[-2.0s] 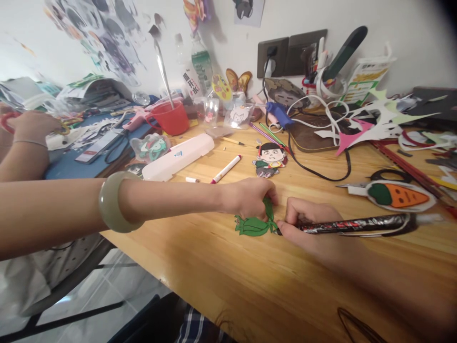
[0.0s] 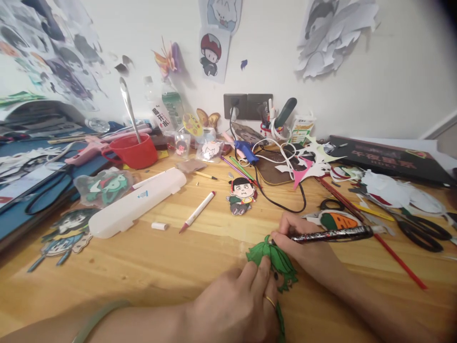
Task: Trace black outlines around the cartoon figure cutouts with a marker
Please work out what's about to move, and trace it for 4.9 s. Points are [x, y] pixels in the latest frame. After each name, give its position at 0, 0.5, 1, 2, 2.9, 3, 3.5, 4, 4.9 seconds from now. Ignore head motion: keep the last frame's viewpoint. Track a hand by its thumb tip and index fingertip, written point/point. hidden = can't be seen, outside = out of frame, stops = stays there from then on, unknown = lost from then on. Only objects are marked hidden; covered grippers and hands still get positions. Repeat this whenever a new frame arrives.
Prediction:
black patterned marker: [330, 235] [329, 236] [331, 237] [345, 230] [347, 235] [365, 248] [360, 262] [357, 276] [357, 278]
left hand: [272, 300]/[275, 277] [270, 297]/[275, 275] [271, 296]/[274, 275] [268, 330]/[273, 308] [262, 318]/[264, 302] [251, 298]/[260, 284] [250, 267]/[257, 267] [259, 261]/[268, 266] [262, 260]/[272, 266]
right hand: [273, 232]/[286, 241] [275, 233]/[289, 244] [277, 234]/[291, 244] [287, 218]/[299, 225] [292, 224]/[299, 229] [294, 233]/[303, 242] [287, 251]/[298, 262] [285, 262]/[304, 274] [286, 264]/[304, 276]

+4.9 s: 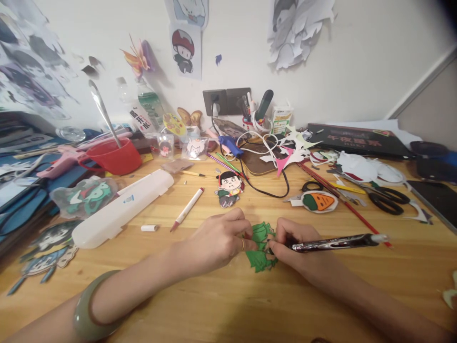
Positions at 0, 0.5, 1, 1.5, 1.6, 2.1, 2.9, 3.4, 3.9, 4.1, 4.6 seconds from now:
black patterned marker: [331, 244] [331, 243] [339, 238] [335, 245] [335, 246] [335, 248] [336, 248] [335, 249] stops
left hand: [251, 243]/[260, 247] [251, 243]/[259, 248] [249, 243]/[259, 246] [260, 265]/[262, 262] [260, 265]/[262, 263] [259, 264]/[263, 262] [257, 264]/[262, 262] [258, 263]/[260, 261] stops
right hand: [273, 244]/[288, 251] [272, 243]/[287, 250] [274, 233]/[294, 245] [274, 245]/[289, 253] [274, 246]/[288, 254] [274, 243]/[288, 253] [275, 244]/[289, 254] [273, 245]/[288, 255] [273, 247]/[287, 256] [275, 248]/[288, 258] [274, 253]/[289, 262]

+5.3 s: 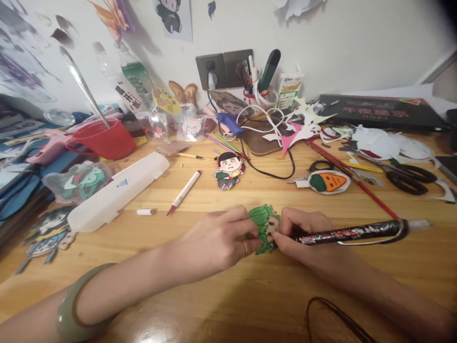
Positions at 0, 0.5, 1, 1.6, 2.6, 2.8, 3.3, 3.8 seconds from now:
black patterned marker: [347, 233] [348, 234] [374, 217] [354, 233] [342, 238] stops
right hand: [277, 235]/[292, 245] [278, 234]/[292, 245] [290, 204]/[307, 216] [273, 232]/[288, 234] [272, 236]/[287, 246] [273, 237]/[288, 246] stops

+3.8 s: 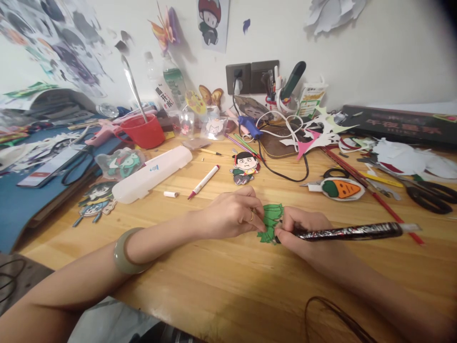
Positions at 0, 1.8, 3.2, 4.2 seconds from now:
green-haired cartoon figure cutout: [271, 222] hidden [273, 235] [274, 236]
black patterned marker: [344, 232] [366, 206] [350, 224] [352, 225]
right hand: [280, 232]/[294, 239] [293, 204]/[303, 215] [288, 213]/[303, 224] [288, 217]/[304, 227]

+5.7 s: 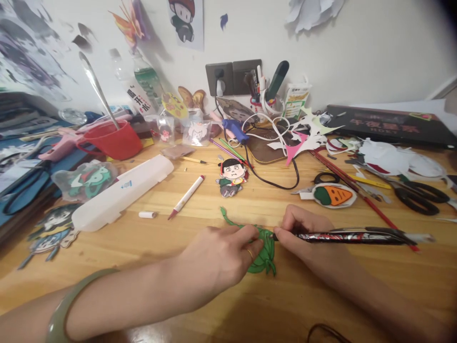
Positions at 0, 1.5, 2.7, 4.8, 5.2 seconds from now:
right hand: [278, 228]/[292, 239] [280, 234]/[294, 243] [282, 238]/[296, 248] [282, 241]/[296, 250] [283, 243]/[295, 250]

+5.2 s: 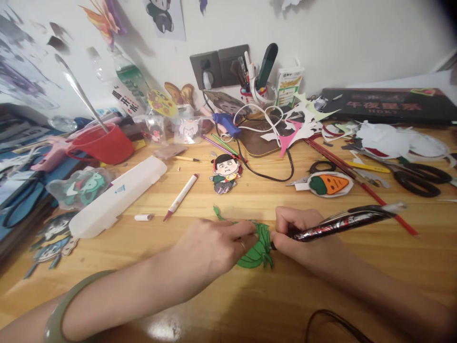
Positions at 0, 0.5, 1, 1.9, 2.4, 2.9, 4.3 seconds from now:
green-haired cartoon figure cutout: [256, 245] [255, 246] [250, 246] [260, 235] [258, 227] stops
black patterned marker: [338, 223] [339, 223] [357, 203] [395, 206] [384, 209] [364, 211] [367, 216]
left hand: [246, 245]/[256, 243] [246, 244]/[257, 243] [234, 221]/[255, 222] [268, 303]/[269, 293] unknown
right hand: [277, 235]/[289, 243] [276, 235]/[289, 244] [289, 199]/[309, 214] [308, 198]/[325, 213] [302, 202]/[321, 220] [289, 211]/[311, 227] [293, 199]/[304, 207]

